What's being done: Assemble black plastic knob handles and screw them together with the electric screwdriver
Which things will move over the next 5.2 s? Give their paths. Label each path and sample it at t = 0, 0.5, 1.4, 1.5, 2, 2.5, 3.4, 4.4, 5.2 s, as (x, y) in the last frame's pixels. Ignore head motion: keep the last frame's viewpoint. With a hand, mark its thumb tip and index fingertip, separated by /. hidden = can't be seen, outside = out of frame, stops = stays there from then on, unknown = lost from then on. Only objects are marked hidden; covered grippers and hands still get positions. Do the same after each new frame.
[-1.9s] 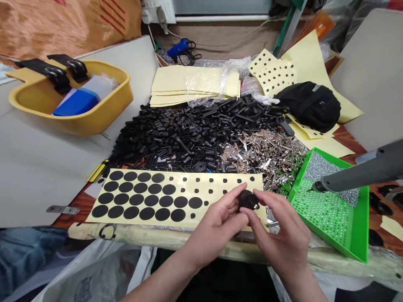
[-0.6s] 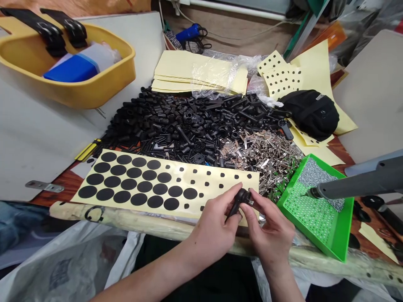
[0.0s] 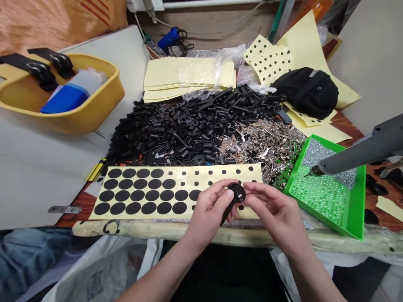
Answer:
black plastic knob handle: (234, 196) (246, 203) (284, 201) (286, 199) (286, 191) (307, 214) (302, 214) stops
grey electric screwdriver: (368, 149) (368, 149) (368, 149) (368, 149) outside outside outside outside outside
left hand: (234, 191)/(238, 184) (250, 197)/(251, 193) (298, 201)/(289, 194) (300, 200)/(290, 194) (300, 189)/(284, 183) (320, 219)/(310, 210) (317, 215)/(302, 209) (314, 215)/(300, 209) (313, 216)/(301, 208)
right hand: (243, 199)/(241, 187) (253, 196)/(250, 199) (296, 194)/(286, 195) (299, 194)/(289, 195) (402, 149)/(363, 128) outside outside outside outside

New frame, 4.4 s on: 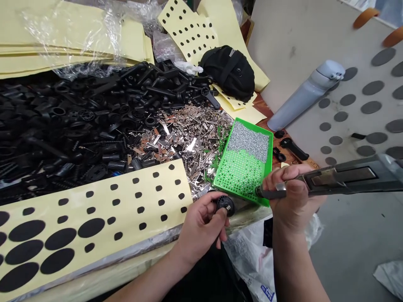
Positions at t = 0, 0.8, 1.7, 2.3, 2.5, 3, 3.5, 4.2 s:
grey electric screwdriver: (343, 179) (369, 198) hidden hidden hidden (345, 216) (366, 188) (347, 185)
right hand: (287, 178)/(288, 178) (372, 210)/(321, 187) unknown

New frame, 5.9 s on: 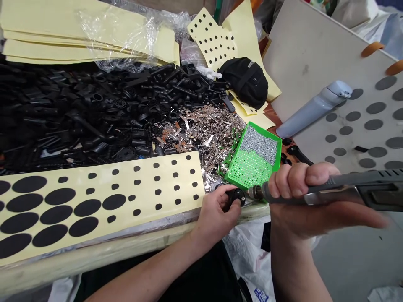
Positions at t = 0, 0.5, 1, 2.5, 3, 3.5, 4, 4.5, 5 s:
black plastic knob handle: (236, 198) (235, 198) (234, 199) (208, 195) (180, 204) (187, 205) (192, 210) (148, 211) (105, 232)
grey electric screwdriver: (356, 190) (343, 187) (332, 173) (345, 158) stops
left hand: (241, 202)/(239, 191) (241, 202)/(241, 192) (237, 204)/(242, 196) (215, 215)/(210, 178) (189, 220)/(193, 189) (197, 224)/(204, 197) (202, 232)/(211, 198) (156, 226)/(164, 183) (107, 243)/(115, 203)

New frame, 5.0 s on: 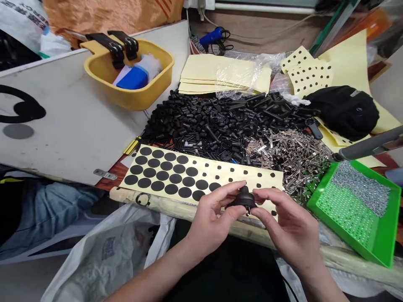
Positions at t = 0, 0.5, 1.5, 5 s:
black plastic knob handle: (244, 200) (250, 204) (263, 205) hidden
left hand: (245, 207)/(247, 185) (245, 211)/(252, 189) (264, 212)/(268, 194) (168, 221)/(170, 218)
right hand: (253, 207)/(254, 194) (261, 211)/(257, 202) (272, 209)/(269, 199) (254, 190)/(252, 188)

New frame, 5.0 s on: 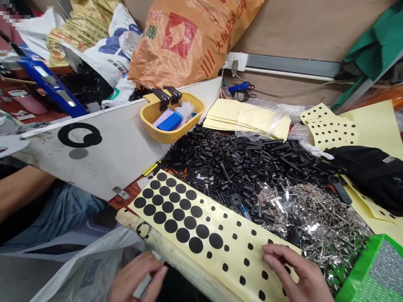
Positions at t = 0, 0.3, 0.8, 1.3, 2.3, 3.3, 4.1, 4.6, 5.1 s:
black round knob disc with metal pin: hidden hidden (243, 189) (246, 212) (263, 233) (263, 239) (262, 259) (273, 256) (272, 250)
left hand: (162, 270)/(166, 267) outside/(257, 294) (265, 263)/(270, 260) (245, 218)/(250, 204) (263, 235)/(261, 231) (266, 241)/(264, 233) (270, 243)/(266, 245) (280, 275)/(277, 249) (277, 271)/(268, 243)
right hand: (265, 259)/(262, 254) (247, 193)/(245, 184) (237, 191)/(237, 184) (249, 207)/(250, 223) (270, 243)/(272, 227) (271, 247)/(269, 244) (273, 264)/(265, 256) (282, 262)/(281, 263) (278, 265)/(282, 264)

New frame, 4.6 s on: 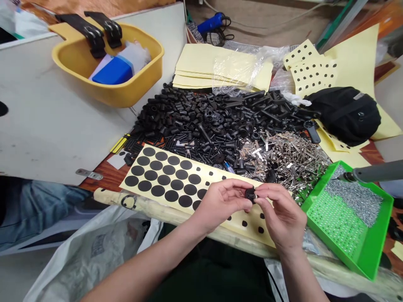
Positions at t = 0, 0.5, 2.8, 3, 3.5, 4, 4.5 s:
black round knob disc with metal pin: (250, 195) (249, 190) hidden hidden hidden (248, 181) (278, 197)
small black plastic cap: hidden hidden hidden hidden (119, 156) (191, 176) (253, 197)
left hand: (255, 206)/(253, 189) (252, 204)/(245, 185) (156, 137)/(159, 135) (145, 136)/(151, 130) (132, 159)/(124, 165) (192, 181)/(188, 173) (266, 209)/(254, 195)

